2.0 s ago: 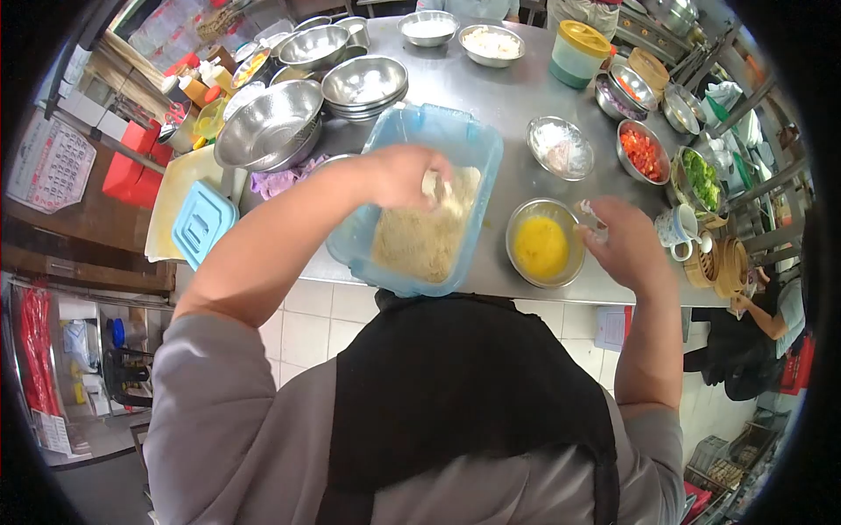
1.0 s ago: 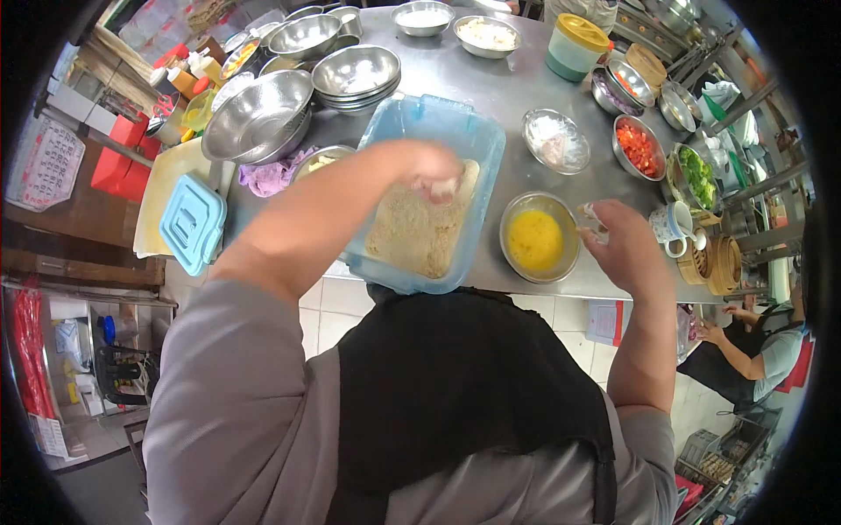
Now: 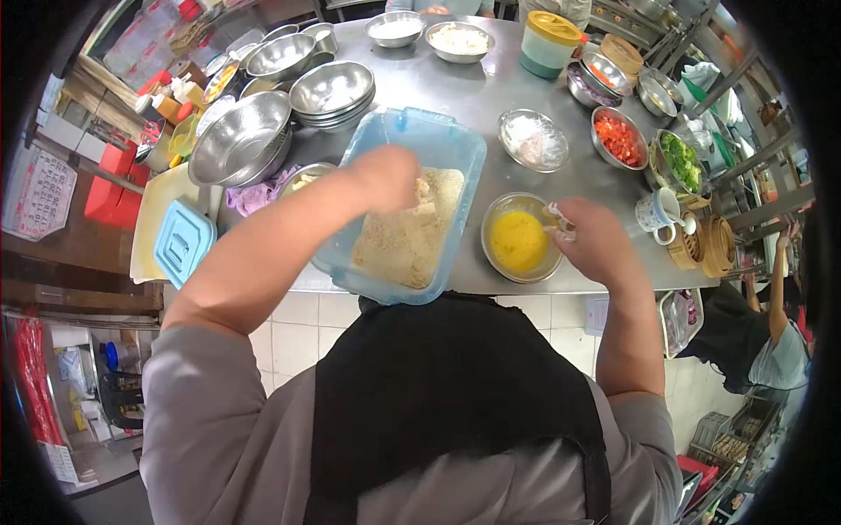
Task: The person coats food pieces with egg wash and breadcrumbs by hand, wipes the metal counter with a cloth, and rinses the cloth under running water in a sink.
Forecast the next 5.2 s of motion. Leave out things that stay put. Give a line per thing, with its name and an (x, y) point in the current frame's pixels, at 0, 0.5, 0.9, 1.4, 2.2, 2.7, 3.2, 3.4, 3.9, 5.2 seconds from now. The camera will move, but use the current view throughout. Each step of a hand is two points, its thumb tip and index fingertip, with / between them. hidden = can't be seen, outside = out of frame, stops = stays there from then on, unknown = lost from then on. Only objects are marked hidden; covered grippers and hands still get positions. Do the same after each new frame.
coated food piece: (423, 194) (347, 139) (315, 206) (317, 179) hidden hidden hidden hidden hidden hidden
coated food piece: hidden hidden hidden hidden (560, 143) (527, 235) hidden hidden hidden hidden
left hand: (407, 198)/(406, 182) (327, 142)/(328, 124) (305, 196)/(305, 187) (321, 184)/(312, 163) (321, 185)/(318, 165) (380, 197)/(378, 169) (372, 199)/(373, 173) (377, 201)/(376, 176) (386, 194)/(389, 169) (429, 220)/(434, 192)
right hand: (552, 233)/(555, 212) (554, 226)/(555, 206) (549, 204)/(552, 187) (531, 158)/(541, 148) (562, 152)/(566, 139) (533, 240)/(531, 230) (518, 262)/(528, 253) (527, 252)/(525, 248) (522, 251)/(525, 244) (517, 235)/(520, 227)

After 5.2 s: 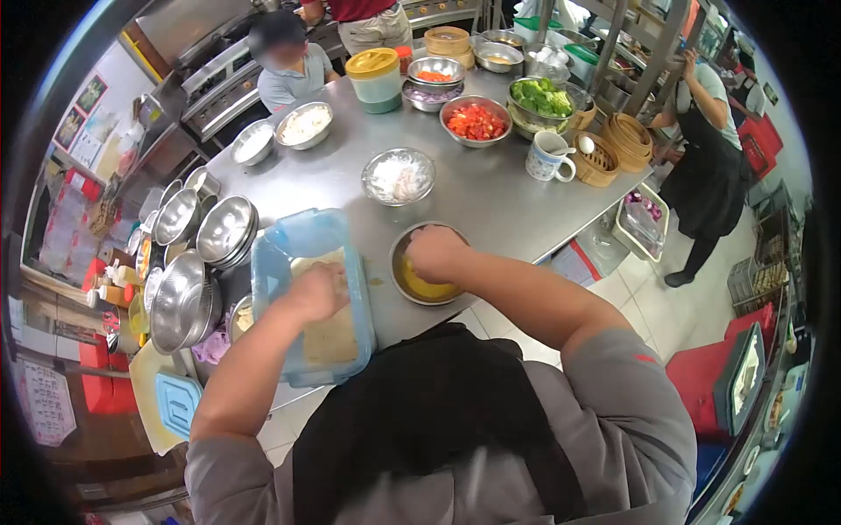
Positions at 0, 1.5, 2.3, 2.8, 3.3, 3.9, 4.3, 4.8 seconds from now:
coated food piece: hidden (329, 210) hidden hidden (317, 290) hidden hidden hidden
left hand: (344, 297)/(339, 272) (263, 244)/(270, 251) (345, 287)/(333, 261) (334, 279)/(331, 267) (321, 296)/(313, 285) (337, 283)/(332, 278) (335, 290)/(334, 306) (349, 294)/(341, 295)
right hand: (424, 266)/(425, 257) (331, 198)/(333, 174) (383, 230)/(389, 222) (393, 236)/(392, 225) (373, 218)/(383, 203) (422, 223)/(425, 209) (426, 229)/(426, 215) (428, 242)/(425, 228)

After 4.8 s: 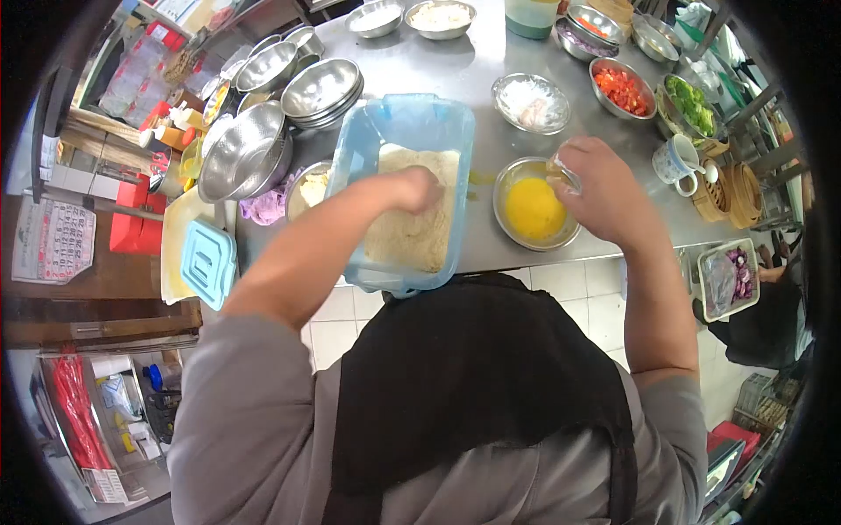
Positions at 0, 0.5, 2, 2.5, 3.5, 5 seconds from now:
coated food piece: hidden hidden (432, 162) (392, 156) (277, 149) (296, 187)
left hand: (438, 198)/(427, 196) (405, 213)/(410, 190) (423, 164)/(415, 174) (424, 191)/(415, 174) (268, 152)/(268, 139) (304, 228)/(296, 210)
right hand: (560, 181)/(562, 165) (566, 188)/(568, 170) (563, 198)/(565, 179) (564, 205)/(567, 185) (557, 194)/(557, 170) (538, 95)/(537, 91)

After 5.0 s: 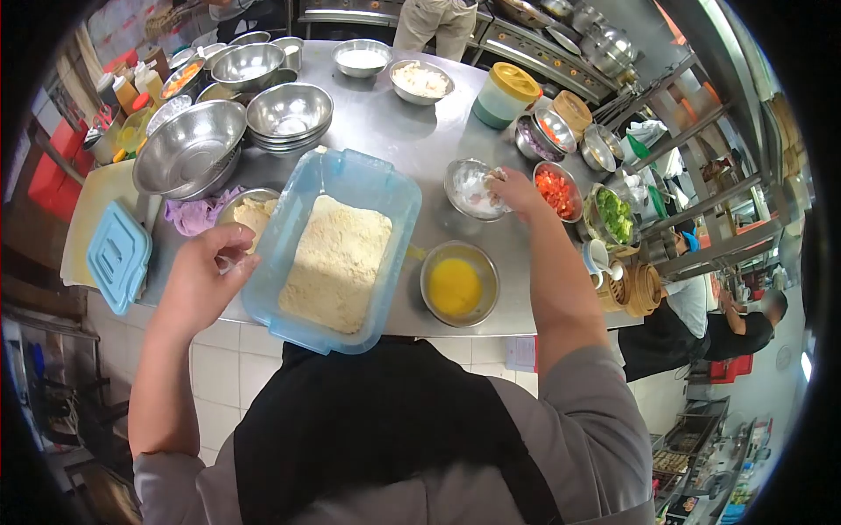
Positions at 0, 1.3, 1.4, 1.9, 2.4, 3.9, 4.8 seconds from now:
coated food piece: (484, 198) (483, 248) (470, 269) (459, 275) hidden (483, 269) (341, 260)
left hand: (252, 264)/(246, 241) (296, 261)/(296, 243) (301, 261)/(302, 244) (308, 267)/(309, 248) (321, 261)/(320, 244) (341, 185)/(340, 206) (355, 208)/(343, 210)
right hand: (486, 186)/(485, 181) (500, 248)/(508, 228) (479, 275)/(483, 261) (478, 278)/(480, 265) (454, 294)/(457, 284) (496, 266)/(499, 249) (416, 225)/(417, 199)

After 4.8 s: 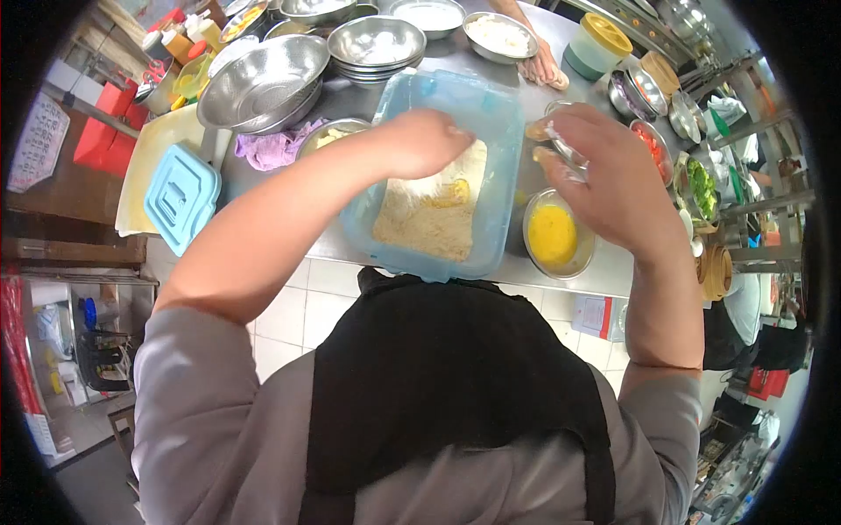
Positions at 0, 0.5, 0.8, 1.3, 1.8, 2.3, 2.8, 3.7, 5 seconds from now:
left hand: (470, 138)/(449, 141) (473, 182)/(462, 166) (459, 202)/(446, 197) (439, 212)/(441, 176) (445, 215)/(436, 186) (450, 273)/(449, 240) (472, 148)/(459, 139) (471, 159)/(461, 170) (449, 249)/(458, 220)
right hand: (550, 161)/(551, 133) (606, 214)/(606, 194) (612, 218)/(613, 198) (612, 230)/(615, 213) (608, 231)/(612, 213) (607, 234)/(610, 216) (608, 238)/(613, 224) (611, 246)/(613, 231) (601, 254)/(602, 239)

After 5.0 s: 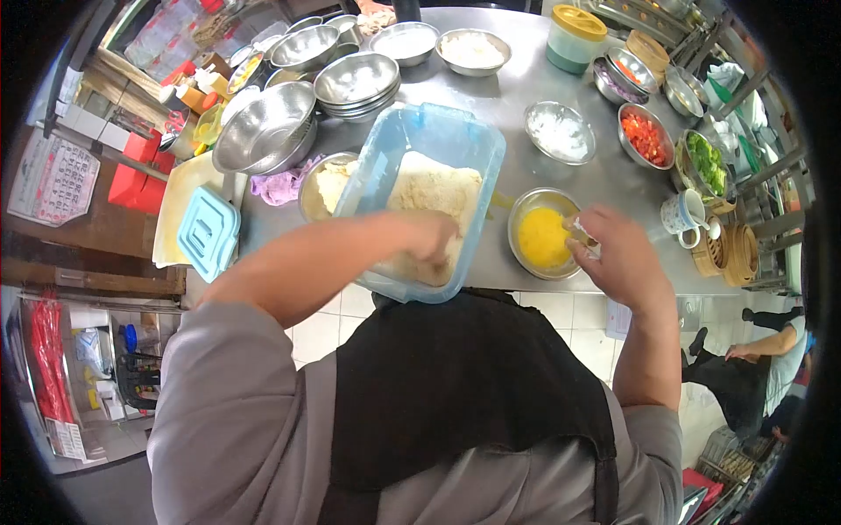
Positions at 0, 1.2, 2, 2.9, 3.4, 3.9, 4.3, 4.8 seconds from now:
small steel bowl of breaded pieces: (330, 188) (330, 188) (330, 188) (279, 210) (392, 44) (458, 97) stops
steel bowl of egg wash: (547, 234) (547, 234) (547, 234) (547, 234) (547, 234) (547, 234) (551, 235) (561, 216)
coated food piece: hidden (452, 197) (329, 184) (284, 205) (400, 41) (464, 97) stops
left hand: (439, 261)/(450, 233) (441, 208)/(439, 188) (331, 184)/(323, 166) (252, 228)/(256, 236) (350, 57)/(355, 64) (424, 93)/(418, 97) (412, 75)/(408, 71) (256, 172)/(257, 154)
right hand: (576, 246)/(576, 230) (591, 257)/(592, 239) (574, 250)/(573, 227) (586, 240)/(590, 221) (618, 269)/(623, 247) (628, 295)/(630, 286) (590, 246)/(600, 236) (597, 223)/(598, 220)

